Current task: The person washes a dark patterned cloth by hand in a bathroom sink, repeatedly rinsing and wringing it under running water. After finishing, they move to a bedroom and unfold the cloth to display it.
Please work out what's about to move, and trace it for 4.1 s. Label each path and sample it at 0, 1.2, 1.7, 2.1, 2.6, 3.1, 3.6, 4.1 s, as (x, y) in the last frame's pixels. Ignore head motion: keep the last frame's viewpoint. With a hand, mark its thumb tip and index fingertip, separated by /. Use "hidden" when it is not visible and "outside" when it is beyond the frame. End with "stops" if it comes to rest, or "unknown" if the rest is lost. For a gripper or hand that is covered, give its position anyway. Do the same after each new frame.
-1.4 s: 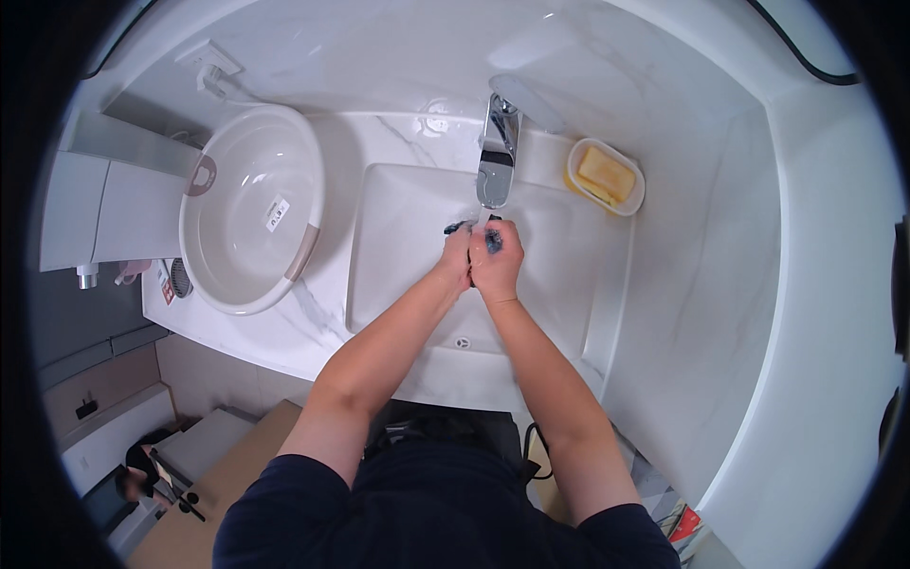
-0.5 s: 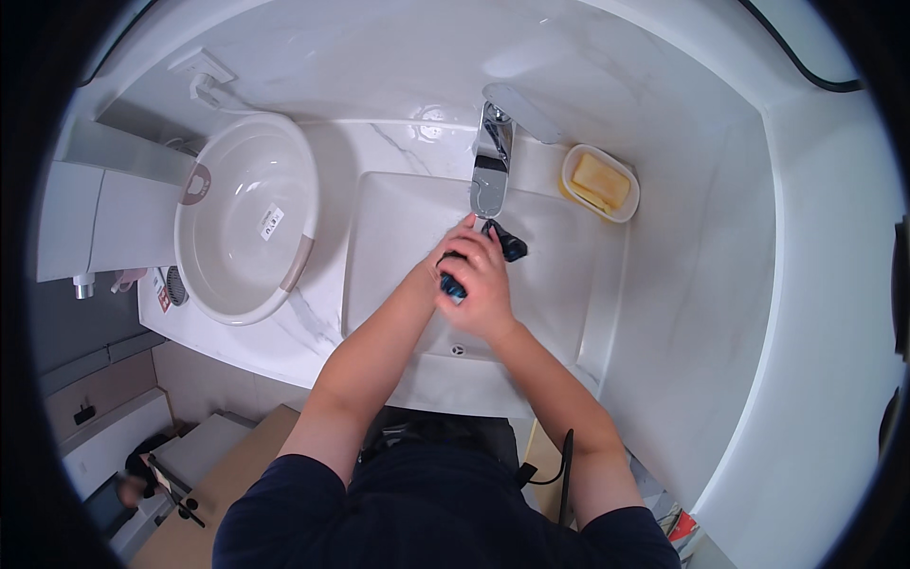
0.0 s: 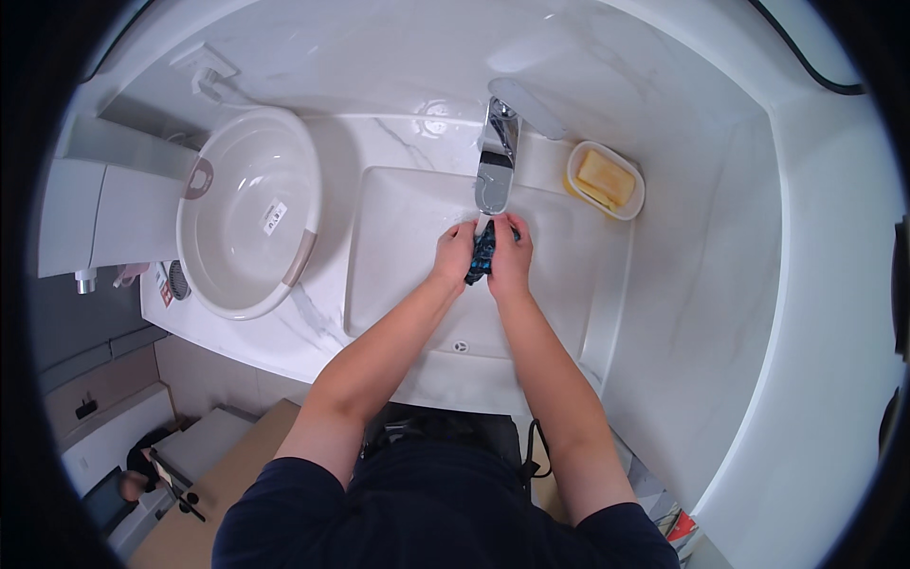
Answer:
dark blue patterned cloth: (482, 253) (460, 252) (458, 257) (476, 248) (462, 263) (478, 253) (480, 246) (473, 241)
left hand: (467, 220)/(474, 230) (435, 217)/(455, 228) (470, 227)/(485, 231) (461, 230)/(457, 219) (478, 210)/(492, 241) (466, 225)/(475, 235) (473, 222)/(488, 229) (445, 204)/(445, 209)
right hand: (501, 217)/(498, 211) (478, 223)/(481, 213) (447, 251)/(456, 250) (494, 223)/(492, 223) (444, 279)/(446, 256) (495, 214)/(491, 217) (461, 234)/(469, 234) (497, 245)/(497, 223)

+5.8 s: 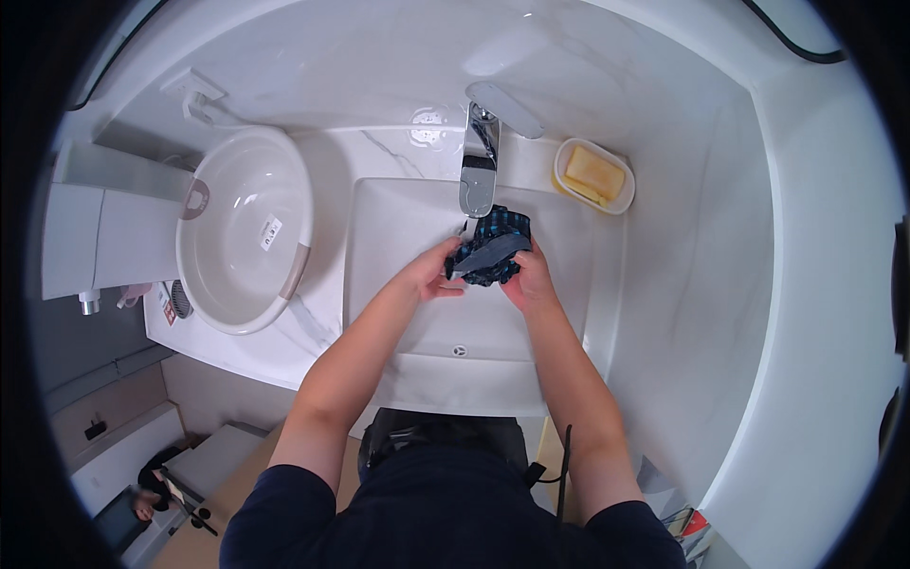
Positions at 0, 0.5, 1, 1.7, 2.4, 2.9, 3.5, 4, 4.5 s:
dark blue patterned cloth: (491, 246) (474, 257) (447, 255) (453, 259) (455, 259) (474, 250) (469, 258) (465, 250) (450, 267)
left hand: (461, 241)/(470, 254) (455, 221)/(481, 242) (456, 276)/(439, 218) (460, 217)/(479, 225) (473, 224)/(486, 227) (460, 223)/(470, 226) (462, 225)/(478, 239) (445, 219)/(463, 236) (458, 222)/(482, 232)
right hand: (509, 258)/(503, 221) (491, 253)/(489, 227) (458, 219)/(444, 212) (434, 269)/(443, 259) (439, 265)/(445, 251) (483, 213)/(485, 211) (469, 249)/(481, 224) (477, 226)/(481, 218) (431, 270)/(444, 265)

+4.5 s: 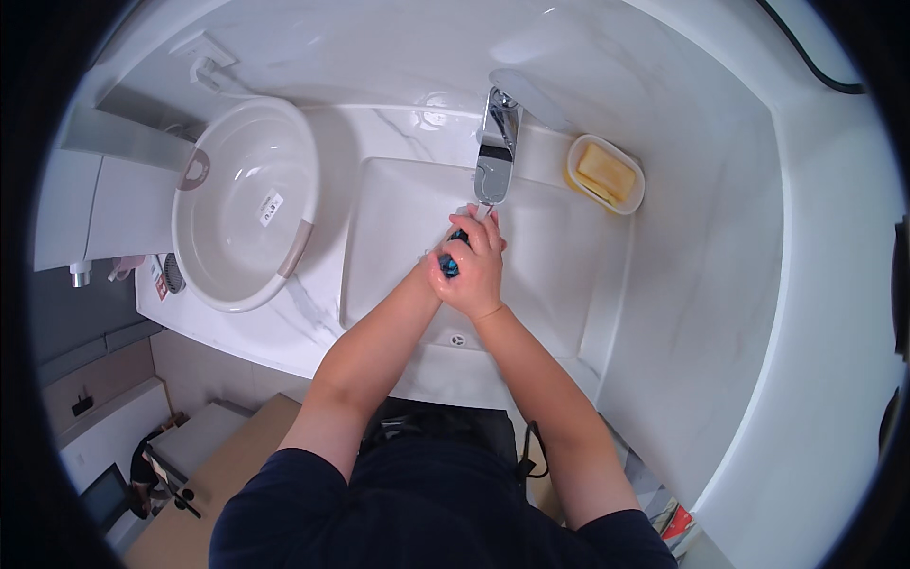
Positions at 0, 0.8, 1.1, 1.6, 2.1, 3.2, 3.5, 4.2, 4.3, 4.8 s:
dark blue patterned cloth: (454, 255) (470, 248) (479, 241) (465, 242) (488, 237) (449, 246) (472, 246) (478, 245) (477, 245) (477, 231)
left hand: (464, 209)/(487, 221) (454, 203)/(476, 224) (468, 210)/(470, 227) (448, 198)/(479, 224) (472, 224)/(487, 232) (463, 212)/(476, 215) (468, 219)/(476, 234) (469, 207)/(495, 235) (465, 202)/(487, 234) (428, 216)/(418, 216)
right hand: (434, 256)/(448, 252) (482, 243)/(486, 221) (505, 217)/(503, 205) (458, 246)/(466, 223) (476, 223)/(480, 218) (433, 247)/(443, 248) (488, 207)/(484, 220) (493, 220)/(498, 207) (500, 217)/(501, 215) (569, 213)/(550, 218)

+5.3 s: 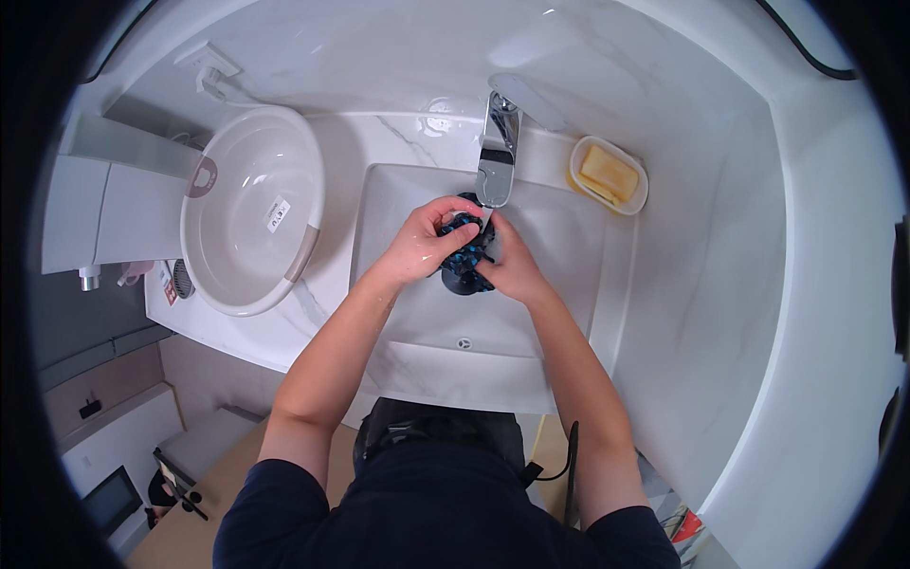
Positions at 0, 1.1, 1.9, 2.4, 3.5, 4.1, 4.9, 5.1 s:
dark blue patterned cloth: (466, 250) (499, 254) (446, 234) (510, 256) (449, 237) (482, 243) (474, 250) (460, 248)
left hand: (473, 228)/(478, 214) (484, 249)/(494, 253) (429, 223)/(448, 208) (485, 216)/(508, 236) (431, 196)/(469, 214) (471, 219)/(487, 224) (469, 225)/(485, 235) (455, 212)/(466, 215)
right hand: (478, 256)/(487, 233) (527, 239)/(518, 211) (446, 268)/(449, 231) (552, 256)/(537, 221) (419, 265)/(425, 245) (493, 210)/(497, 205) (491, 215)/(494, 218) (433, 259)/(440, 253)

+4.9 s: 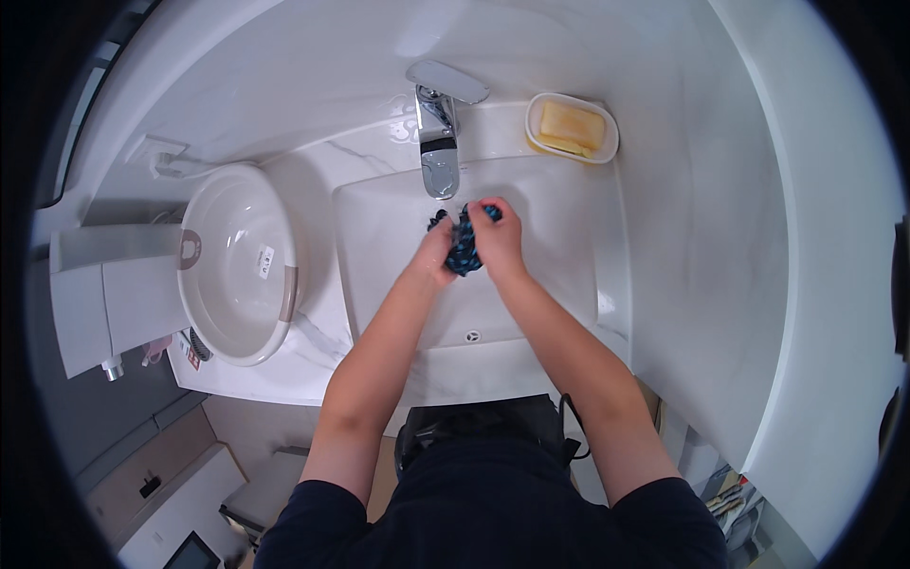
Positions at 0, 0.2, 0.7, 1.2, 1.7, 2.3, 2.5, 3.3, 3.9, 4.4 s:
dark blue patterned cloth: (464, 242) (445, 244) (459, 236) (464, 245) (466, 248) (455, 230) (447, 237) (464, 232) (461, 248) (480, 230)
left hand: (454, 218)/(472, 224) (434, 210)/(446, 209) (454, 211)/(471, 214) (455, 217)/(471, 222) (443, 209)/(486, 219) (429, 223)/(440, 227) (437, 197)/(471, 208) (433, 212)/(448, 210) (441, 212)/(473, 218) (469, 205)/(497, 216)
right hand: (467, 203)/(473, 204) (417, 264)/(422, 255) (459, 208)/(469, 209) (456, 204)/(464, 206) (465, 200)/(463, 194) (465, 206)/(471, 194) (434, 245)/(438, 221) (472, 197)/(467, 191) (465, 210)/(460, 199) (482, 192)/(500, 181)

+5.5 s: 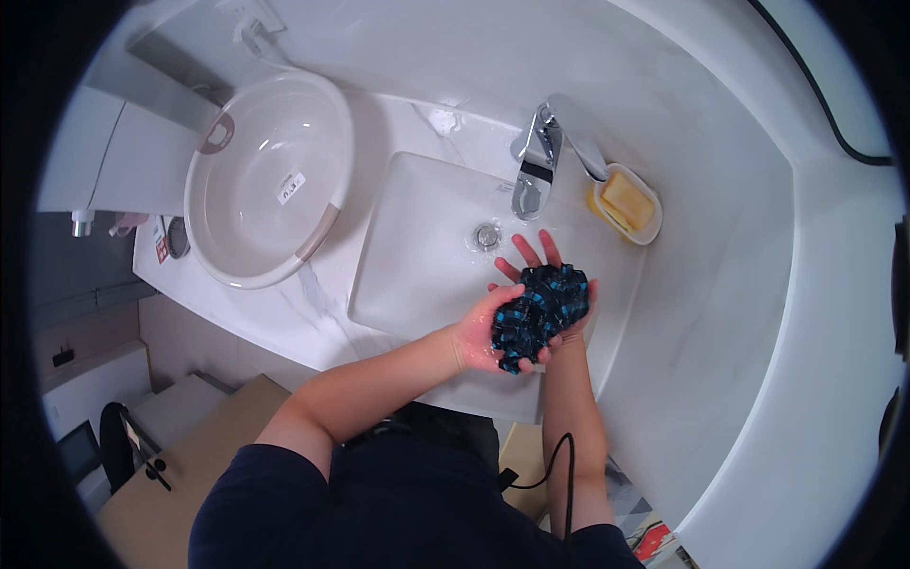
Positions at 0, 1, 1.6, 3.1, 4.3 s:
dark blue patterned cloth: (539, 313) (516, 264) (535, 302) (514, 242) (492, 282)
left hand: (515, 281)/(564, 316) (519, 303)/(503, 295) (537, 305)/(556, 325) (511, 285)/(498, 288) (488, 296)/(483, 255)
right hand: (598, 282)/(544, 233) (506, 251)/(514, 255) (576, 247)/(534, 235) (502, 240)/(508, 246) (521, 281)/(525, 259)

